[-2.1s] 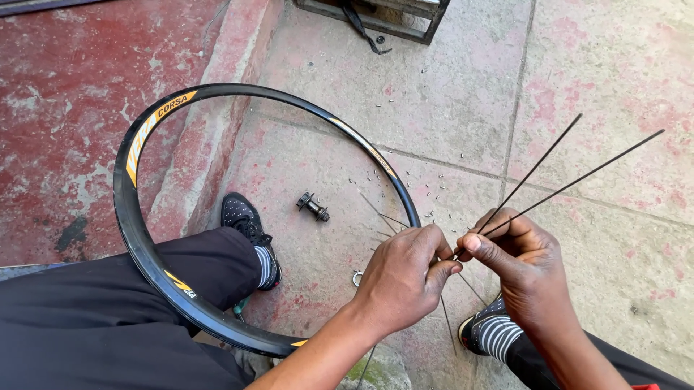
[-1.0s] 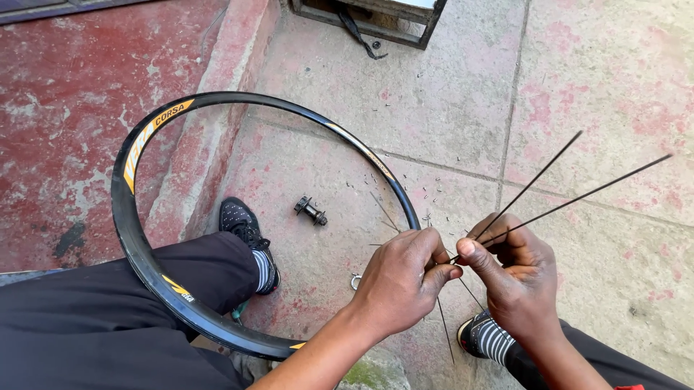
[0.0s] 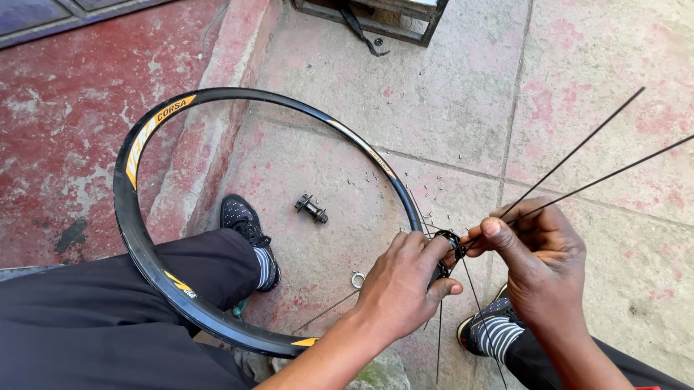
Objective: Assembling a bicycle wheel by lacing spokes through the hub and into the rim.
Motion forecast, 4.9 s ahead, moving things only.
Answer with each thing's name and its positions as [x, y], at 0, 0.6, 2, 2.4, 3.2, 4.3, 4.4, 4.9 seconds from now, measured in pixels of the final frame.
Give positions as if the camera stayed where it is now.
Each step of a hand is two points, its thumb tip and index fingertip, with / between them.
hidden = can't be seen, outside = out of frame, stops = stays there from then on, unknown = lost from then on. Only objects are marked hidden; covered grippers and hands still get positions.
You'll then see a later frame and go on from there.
black bicycle rim with orange decals: [269, 222] [269, 222] [269, 222] [272, 223] [360, 194] [403, 195] [403, 195] [414, 152]
black wheel hub with spokes: [445, 253] [442, 252] [451, 238] [485, 222] [541, 231] [505, 253] stops
left hand: [461, 289]/[448, 260] [463, 281]/[442, 257] [389, 186]/[374, 161] [189, 152]/[111, 160] [402, 98]/[381, 133] [414, 108]/[446, 100] [420, 111]/[442, 123] [435, 113]/[445, 58]
right hand: [487, 222]/[497, 227] [475, 230]/[471, 233] [498, 211]/[495, 212] [561, 190]/[559, 191] [646, 182]/[628, 178] [565, 226]/[549, 212] [559, 226]/[546, 217] [559, 232]/[545, 221]

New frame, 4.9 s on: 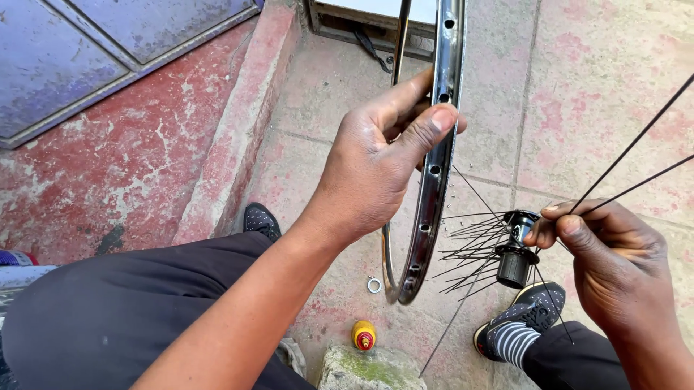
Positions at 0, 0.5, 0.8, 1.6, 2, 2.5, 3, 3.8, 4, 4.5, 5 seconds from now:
black bicycle rim with orange decals: [432, 146] [412, 135] [409, 134] [401, 136] [400, 135] [398, 136] [394, 132] [379, 134] stops
black wheel hub with spokes: [517, 248] [502, 253] [496, 253] [487, 251] [484, 250] [479, 250] [477, 254] [460, 242] [457, 242] [456, 238] [458, 236]
left hand: [448, 115]/[455, 72] [425, 71]/[431, 39] [428, 106]/[400, 104] [398, 145]/[415, 162] [394, 140]/[409, 162] [392, 140]/[405, 157] [383, 141]/[392, 165] [361, 144]/[333, 191] [361, 148]/[348, 199] [361, 149]/[365, 199] [359, 147]/[345, 198]
right hand: [564, 224]/[551, 214] [536, 232]/[524, 226] [528, 231]/[517, 227] [515, 225]/[506, 223] [512, 225]/[501, 222] [497, 224]/[489, 233] [470, 223]/[460, 226] [449, 227]/[438, 226] [447, 227]/[435, 227] [448, 225]/[438, 225] [449, 222]/[444, 225]

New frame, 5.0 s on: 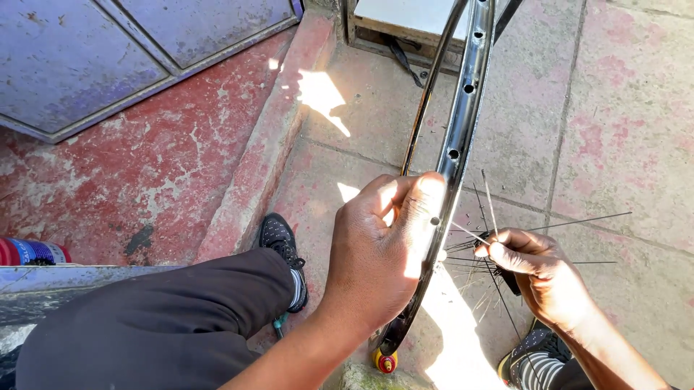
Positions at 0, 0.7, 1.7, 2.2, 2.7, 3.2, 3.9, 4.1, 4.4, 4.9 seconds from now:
black bicycle rim with orange decals: [444, 168] [443, 170] [435, 174] [439, 161] [433, 156] [433, 156] [425, 161] [401, 161] [403, 166] [463, 170]
black wheel hub with spokes: [501, 265] [497, 259] [472, 246] [462, 234] [460, 231] [453, 234] [451, 239] [445, 240] [447, 246] [457, 244]
left hand: [428, 179]/[409, 231] [429, 183]/[439, 221] [418, 205]/[433, 208] [410, 207]/[426, 216] [400, 204]/[421, 210] [401, 205]/[420, 213] [395, 208]/[371, 243] [417, 190]/[392, 123] [412, 221]/[401, 168] [454, 254]/[461, 183]
right hand: [492, 250]/[485, 252] [493, 249]/[483, 248] [469, 229]/[455, 229] [461, 213]/[464, 234] [454, 208]/[456, 234] [448, 212]/[432, 220] [447, 224]/[430, 223] [439, 227]/[424, 231] [436, 227]/[434, 245] [450, 252]/[459, 260]

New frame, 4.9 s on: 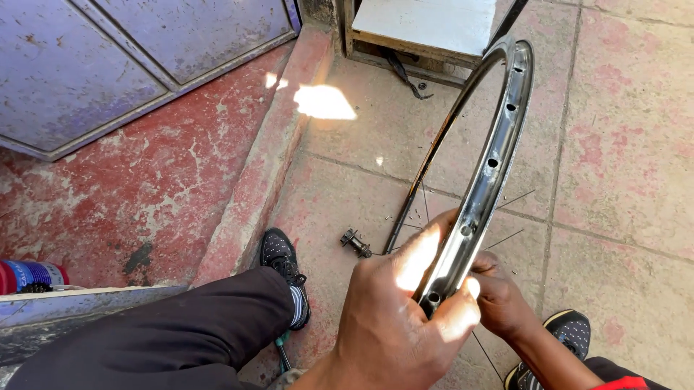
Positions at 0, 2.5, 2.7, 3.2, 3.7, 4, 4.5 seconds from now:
black bicycle rim with orange decals: [468, 200] [523, 199] [524, 204] [521, 202] [505, 200] [501, 199] [508, 198]
black wheel hub with spokes: [461, 262] [470, 244] [474, 242] [468, 248] [484, 263] stops
left hand: [462, 288]/[467, 213] [493, 317]/[504, 230] [481, 318]/[502, 234] [475, 323]/[496, 236] [485, 309]/[491, 231] stops
right hand: [454, 271]/[463, 279] [490, 346]/[486, 369] [500, 279]/[484, 294] [487, 286]/[472, 284] stops

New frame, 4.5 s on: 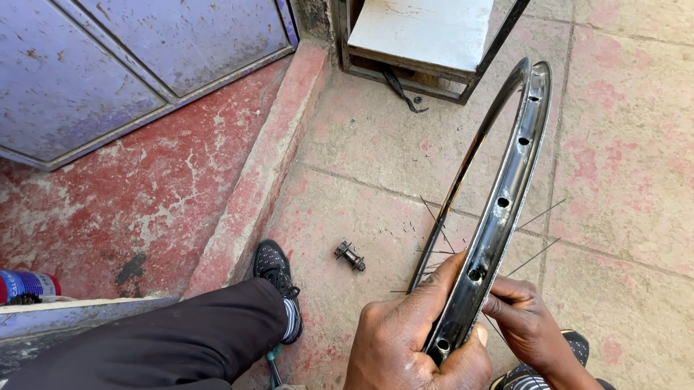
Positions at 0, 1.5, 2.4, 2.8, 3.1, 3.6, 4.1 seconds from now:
black bicycle rim with orange decals: [488, 220] [485, 219] [488, 218] [480, 223] [463, 227] [460, 228] [451, 232]
black wheel hub with spokes: [475, 282] [468, 268] [467, 266] [469, 283] [464, 293] stops
left hand: [463, 331]/[471, 250] [464, 337]/[471, 249] [462, 334]/[473, 248] [473, 301]/[473, 246] [440, 269]/[461, 228] [434, 266]/[461, 226] [430, 253]/[461, 223]
right hand: [475, 299]/[457, 301] [477, 297]/[461, 299] [476, 296]/[461, 302] [468, 292]/[449, 290] [461, 292]/[455, 318] [465, 290]/[465, 317] [456, 302]/[451, 318]

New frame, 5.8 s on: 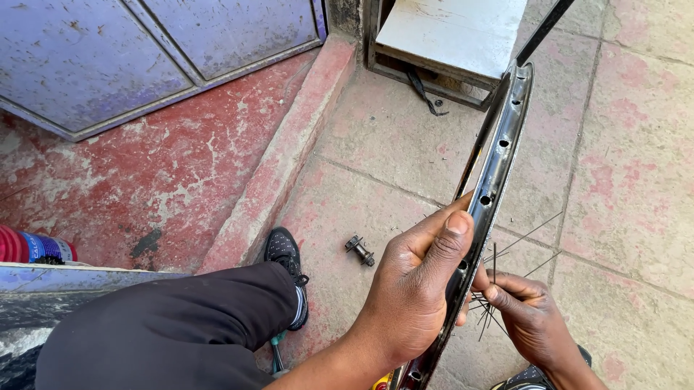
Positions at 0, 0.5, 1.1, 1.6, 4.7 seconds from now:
black bicycle rim with orange decals: [475, 224] [478, 225] [486, 222] [478, 220] [530, 209]
black wheel hub with spokes: [486, 296] [480, 296] [475, 294] [471, 298] [460, 256]
left hand: [462, 219]/[491, 195] [466, 223]/[493, 199] [472, 229]/[497, 201] [461, 224]/[486, 195] [498, 285]/[523, 257]
right hand: [483, 290]/[485, 305] [477, 290]/[469, 308] [480, 282]/[466, 317] [473, 277]/[471, 311] [519, 284]/[509, 296]

